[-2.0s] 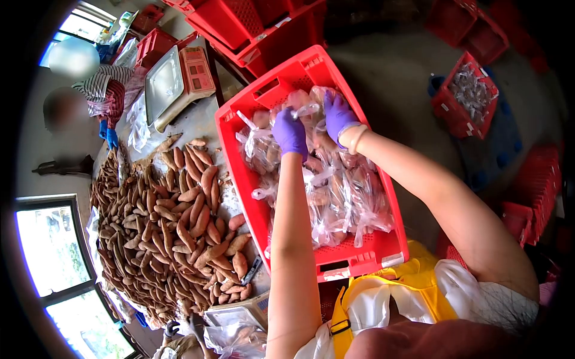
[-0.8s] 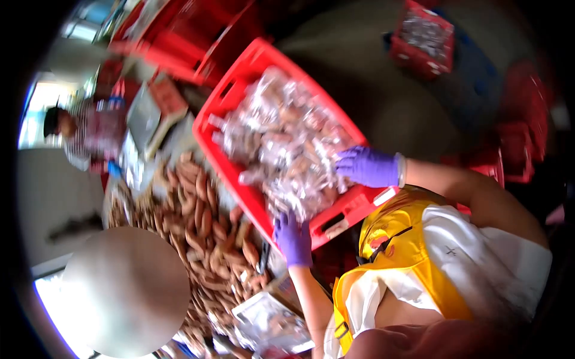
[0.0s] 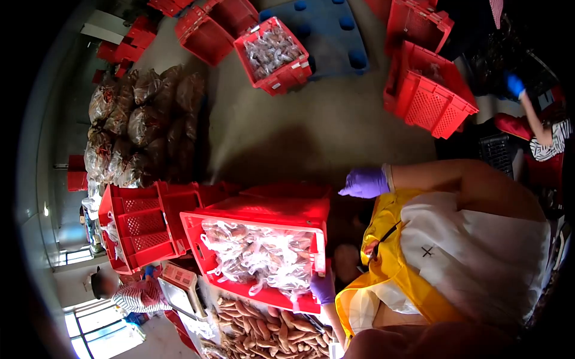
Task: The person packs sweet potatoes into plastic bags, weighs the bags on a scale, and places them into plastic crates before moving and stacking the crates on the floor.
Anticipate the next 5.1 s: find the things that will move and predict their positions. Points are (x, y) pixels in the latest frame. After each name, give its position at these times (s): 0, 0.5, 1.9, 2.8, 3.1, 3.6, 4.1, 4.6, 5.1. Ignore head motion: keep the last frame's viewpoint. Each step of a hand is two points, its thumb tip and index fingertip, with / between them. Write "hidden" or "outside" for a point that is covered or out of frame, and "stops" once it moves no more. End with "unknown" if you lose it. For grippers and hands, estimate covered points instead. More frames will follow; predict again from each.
red crate full of bagged sweet potatoes: (259, 247) (262, 251) (241, 247) stops
left hand: (329, 267)/(322, 272) (323, 268)/(321, 275) (184, 152)/(177, 150) (118, 186)/(110, 198) (118, 189)/(111, 201) (118, 190)/(111, 203) (118, 191)/(110, 202) (130, 190)/(112, 188) (247, 210)/(223, 210)
right hand: (351, 193)/(343, 195) (407, 143)/(405, 142) (353, 88)/(349, 87) (289, 63)/(291, 63) (285, 62)/(287, 63) (289, 64)/(289, 66) (286, 71)/(289, 72) (307, 81)/(310, 82) (380, 99)/(381, 100)

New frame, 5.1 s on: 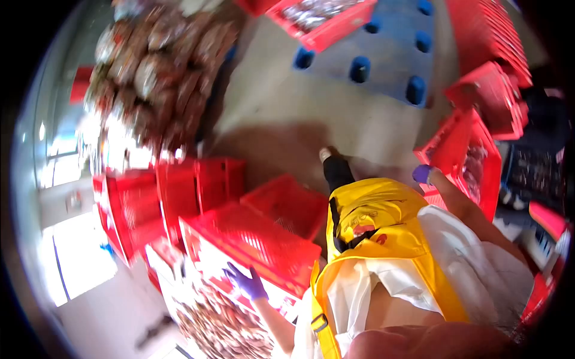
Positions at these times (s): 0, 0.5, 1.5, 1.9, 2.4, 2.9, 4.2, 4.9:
red crate full of bagged sweet potatoes: (247, 256) (247, 266) (238, 263) (234, 259) (241, 269) (245, 274) (311, 211) (366, 101)
left hand: (250, 267)/(228, 262) (289, 305)/(285, 305) (190, 256)/(175, 250) (178, 264)/(167, 261) (223, 289)/(216, 288) (255, 294)/(250, 293) (368, 235)/(358, 240) (423, 110)/(419, 111)
right hand: (416, 179)/(416, 179) (425, 182)/(426, 182) (397, 201)/(399, 198) (406, 203)/(406, 202) (404, 192)/(405, 189) (408, 215)/(408, 212) (444, 211)/(444, 210) (448, 242)/(446, 244)

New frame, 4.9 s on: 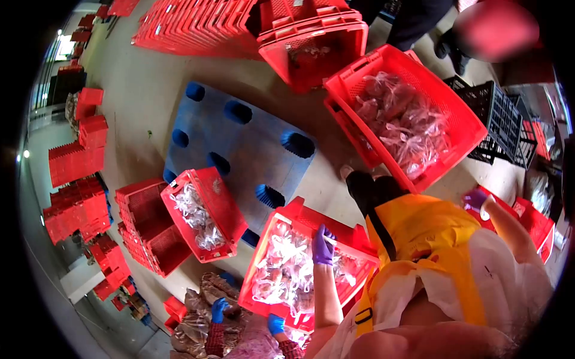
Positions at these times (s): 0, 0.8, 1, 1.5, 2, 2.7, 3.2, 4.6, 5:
red crate full of bagged sweet potatoes: (301, 267) (274, 189) (270, 183) stops
left hand: (322, 224)/(322, 234) (287, 133)/(289, 138) (282, 130)/(284, 134) (301, 178)/(304, 179) (328, 205)/(329, 205) (361, 255)/(363, 254) (390, 266)/(386, 256) (444, 165)/(447, 161) (446, 165)/(448, 160)
right hand: (465, 204)/(465, 206) (463, 239)/(460, 240) (448, 249)/(447, 249) (437, 216)/(434, 215) (447, 186)/(442, 188) (494, 161)/(492, 161) (497, 177)/(494, 175) (391, 69)/(389, 51) (371, 64)/(371, 54)

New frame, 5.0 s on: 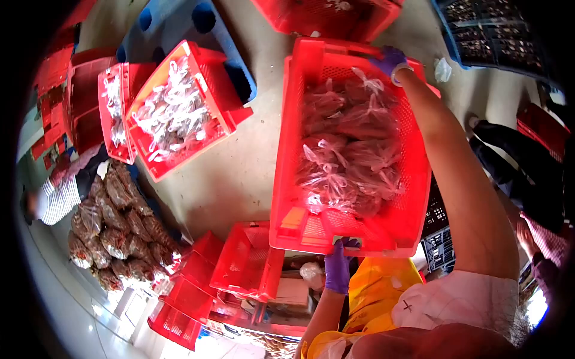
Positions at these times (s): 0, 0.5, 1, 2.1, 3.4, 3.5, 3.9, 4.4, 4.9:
red crate half filled with bagged sweet potatoes: (350, 148) (345, 151) (353, 162) (253, 310) (284, 322) (286, 322) (290, 323) (287, 318) (291, 317)
left hand: (338, 242)/(347, 236) (336, 242)/(343, 239) (305, 244)/(310, 247) (279, 353)/(283, 353) (347, 353)/(347, 351) (351, 348)/(350, 346) (350, 348)/(351, 344) (349, 342)/(352, 339) (347, 342)/(352, 335)
right hand: (369, 59)/(381, 50) (368, 57)/(380, 52) (424, 93)/(433, 101) (211, 327)/(214, 319) (217, 335)/(215, 329) (219, 338)/(217, 332) (221, 341)/(213, 333) (217, 336)/(210, 330) (218, 337)/(210, 328)

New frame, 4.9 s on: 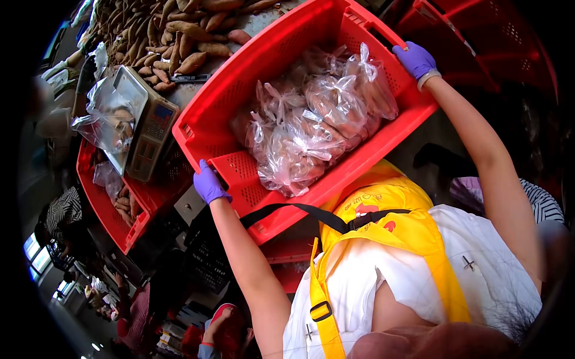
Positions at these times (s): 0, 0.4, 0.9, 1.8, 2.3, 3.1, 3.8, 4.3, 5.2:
clear labelled bag of sweet potatoes: (310, 144) (310, 144) (310, 144) (310, 144) (310, 144) (300, 146) (312, 135) (269, 160) (196, 208)
clear bag of sweet potatoes: (336, 105) (336, 105) (336, 105) (336, 105) (336, 105) (336, 105) (342, 106) (350, 85) (377, 42)
left hand: (201, 160)/(207, 166) (200, 160)/(205, 167) (200, 160)/(203, 168) (202, 160)/(203, 171) (203, 159)/(202, 172) (292, 151)/(292, 154) (305, 149)/(296, 143) (249, 178)/(243, 153) (168, 243)/(161, 228)
right hand: (394, 48)/(402, 52) (395, 49)/(397, 50) (394, 47)/(401, 51) (394, 48)/(401, 50) (392, 47)/(398, 50) (310, 154)/(308, 142) (328, 91)/(340, 63) (353, 60)/(350, 56) (393, 11)/(390, 6)

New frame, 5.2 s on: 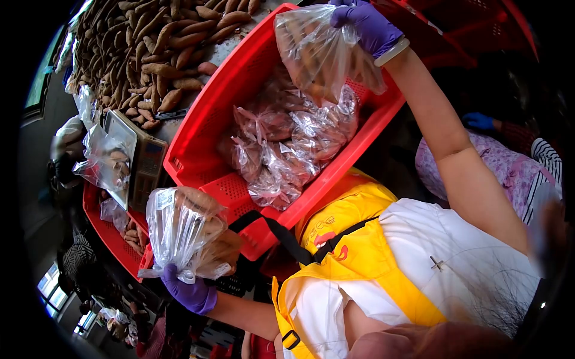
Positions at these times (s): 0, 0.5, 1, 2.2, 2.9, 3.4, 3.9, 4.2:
clear labelled bag of sweet potatoes: (191, 233) (192, 221) (200, 219) (229, 201) (270, 167) (293, 147) (301, 143) (299, 145)
clear bag of sweet potatoes: (323, 52) (309, 68) (315, 85) (317, 115) (314, 122) (319, 119) (319, 117) (315, 116)
left hand: (171, 267)/(164, 254) (170, 253)/(159, 239) (181, 250)/(174, 235) (214, 228)/(204, 209) (257, 196)/(249, 181) (290, 174)/(283, 160) (306, 168)/(297, 158) (307, 165)/(302, 159)
right hand: (333, 16)/(328, 11) (318, 40)/(316, 34) (321, 66)/(321, 60) (328, 99)/(325, 95) (324, 106)/(320, 101) stops

